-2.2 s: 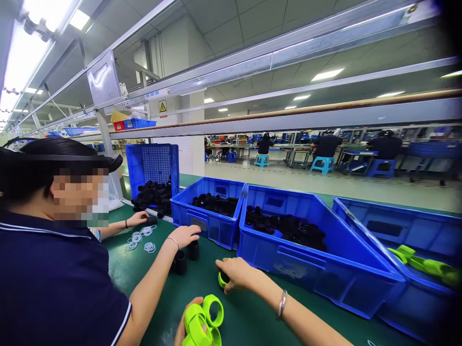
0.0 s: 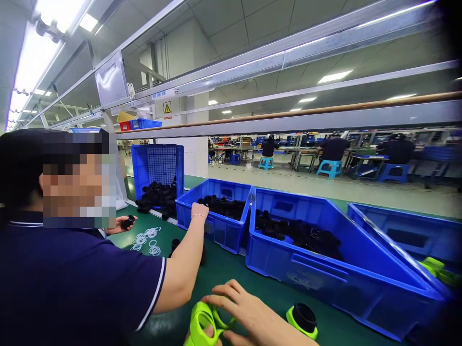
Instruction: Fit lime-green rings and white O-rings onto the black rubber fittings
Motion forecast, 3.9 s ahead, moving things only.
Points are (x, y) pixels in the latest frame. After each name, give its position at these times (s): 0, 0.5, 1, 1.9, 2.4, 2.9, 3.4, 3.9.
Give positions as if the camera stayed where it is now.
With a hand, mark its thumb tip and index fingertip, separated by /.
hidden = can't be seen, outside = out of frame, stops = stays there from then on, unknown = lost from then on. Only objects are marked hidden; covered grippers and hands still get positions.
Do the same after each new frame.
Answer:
lime-green ring: hidden hidden hidden (231, 284) (244, 294) (245, 306) (283, 317) (286, 320)
black rubber fitting: hidden hidden hidden (236, 289) (248, 301) (250, 302) (288, 311) (288, 309)
left hand: (220, 213)/(211, 210) (218, 228)/(210, 225) (212, 284)/(216, 280) (238, 190)/(240, 190) (238, 189)/(243, 187) unknown
right hand: (233, 339)/(203, 303) (206, 254)/(202, 241) unknown

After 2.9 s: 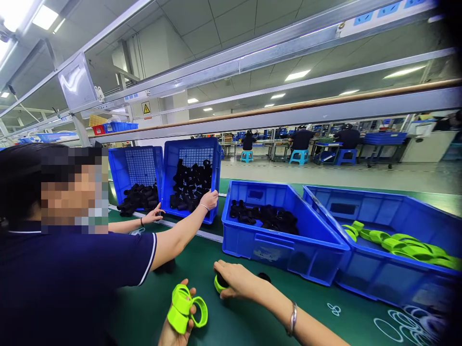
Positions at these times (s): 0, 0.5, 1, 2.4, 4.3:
bunch of lime-green rings: (187, 308) (188, 310) (188, 315) (182, 327) hidden
lime-green ring: (219, 284) (248, 287) stops
black rubber fitting: (223, 281) (252, 281) stops
lime-green ring: hidden hidden (209, 313) (200, 287) (258, 306)
right hand: (227, 302)/(218, 277) (251, 291)/(240, 275) (218, 332)/(209, 309) (204, 295)/(204, 293) (199, 314)/(198, 317)

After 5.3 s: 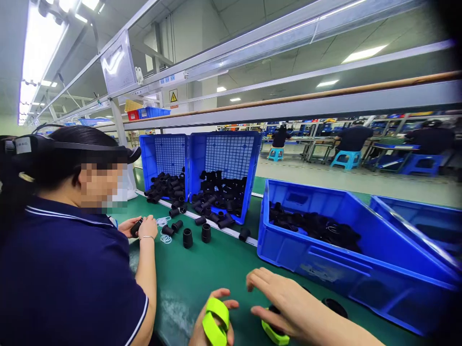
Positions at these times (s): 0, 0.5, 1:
bunch of lime-green rings: (215, 321) (206, 312) (206, 298)
lime-green ring: hidden (226, 245) (204, 230)
left hand: (147, 218)/(149, 219) (212, 195)/(217, 196) (208, 192)/(208, 200)
right hand: (258, 315)/(248, 302) (226, 253)/(226, 253) (206, 236)/(205, 231)

